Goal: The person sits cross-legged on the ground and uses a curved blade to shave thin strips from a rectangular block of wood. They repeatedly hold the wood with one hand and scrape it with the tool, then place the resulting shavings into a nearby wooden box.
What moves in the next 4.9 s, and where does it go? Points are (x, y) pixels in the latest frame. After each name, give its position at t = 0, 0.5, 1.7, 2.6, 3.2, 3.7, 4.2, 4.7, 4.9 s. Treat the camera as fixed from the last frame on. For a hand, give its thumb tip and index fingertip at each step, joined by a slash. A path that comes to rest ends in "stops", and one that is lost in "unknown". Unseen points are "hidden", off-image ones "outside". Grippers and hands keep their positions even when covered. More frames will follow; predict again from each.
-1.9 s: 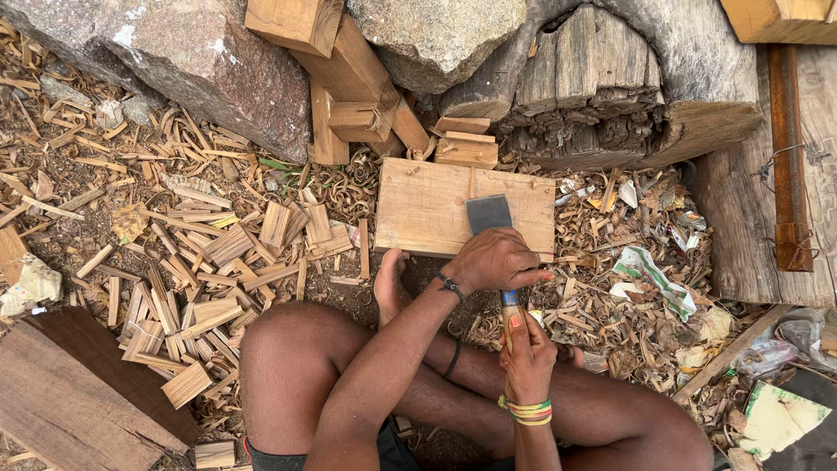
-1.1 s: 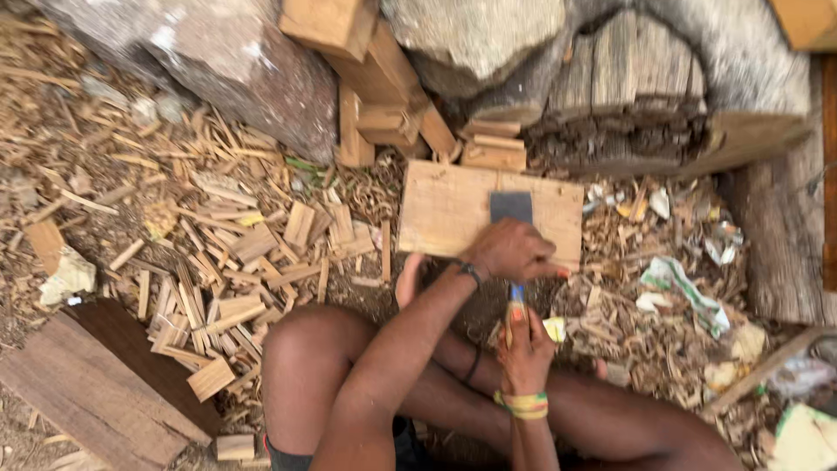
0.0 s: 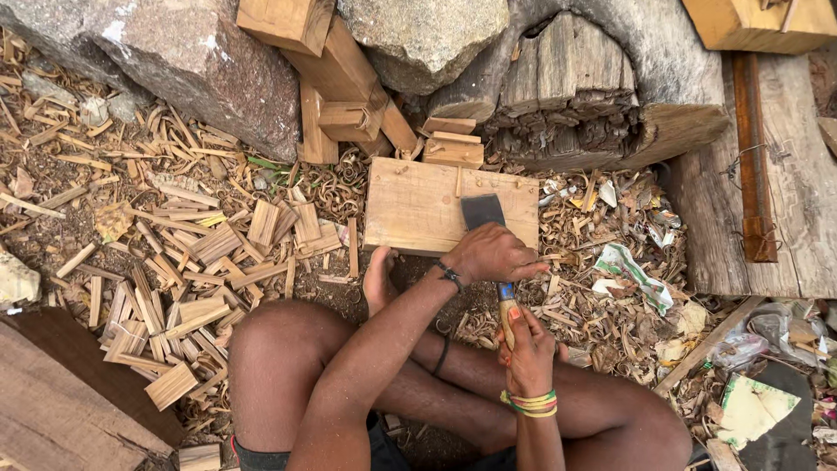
wide metal chisel with wooden handle: (498, 270) (496, 268) (473, 233) (521, 264) (503, 276) (498, 275) (488, 272) (475, 267) (471, 256)
left hand: (546, 271)/(518, 268) (541, 265)/(518, 261) (521, 240)/(489, 230) (458, 204)/(449, 169) (461, 211)/(460, 191) (508, 249)/(499, 199) (538, 280)/(508, 274) (521, 269)/(504, 265) (518, 259)/(493, 255)
right hand: (516, 312)/(506, 308) (512, 308)/(499, 308) (471, 281)/(463, 286) (523, 305)/(512, 305) (511, 315)/(499, 314) (512, 318)/(498, 318) (508, 314)/(492, 319) (483, 309)/(469, 311) (476, 299)/(465, 301)

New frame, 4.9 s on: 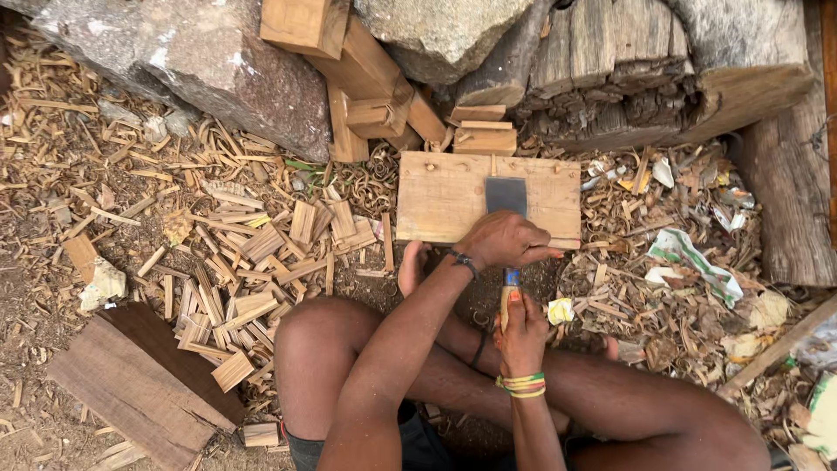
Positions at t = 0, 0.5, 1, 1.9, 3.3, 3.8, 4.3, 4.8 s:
wide metal chisel with wooden handle: (510, 254) (509, 236) (557, 261) (525, 246) (497, 235) (506, 233) stops
thin wooden strip: (493, 167) (488, 175) (484, 181) (545, 128) outside stops
left hand: (559, 257)/(534, 253) (553, 241)/(544, 227) (498, 198)/(474, 177) (539, 150)/(531, 139) (204, 380)/(195, 377) (195, 291)/(191, 286) (200, 258)/(203, 252) (218, 267)/(204, 259)
right hand: (516, 298)/(505, 300) (517, 275)/(501, 281) (556, 306)/(548, 299) (525, 299)/(524, 292) (503, 277)/(492, 275) (498, 273)/(497, 277) stops

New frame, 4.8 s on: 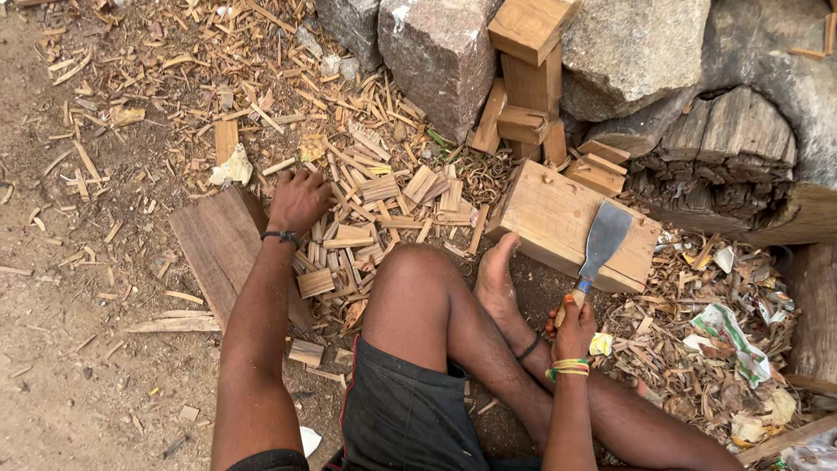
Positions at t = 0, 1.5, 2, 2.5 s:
left hand: (331, 204)/(322, 193) (325, 197)/(311, 200) (331, 186)/(346, 182) (338, 194)/(352, 185)

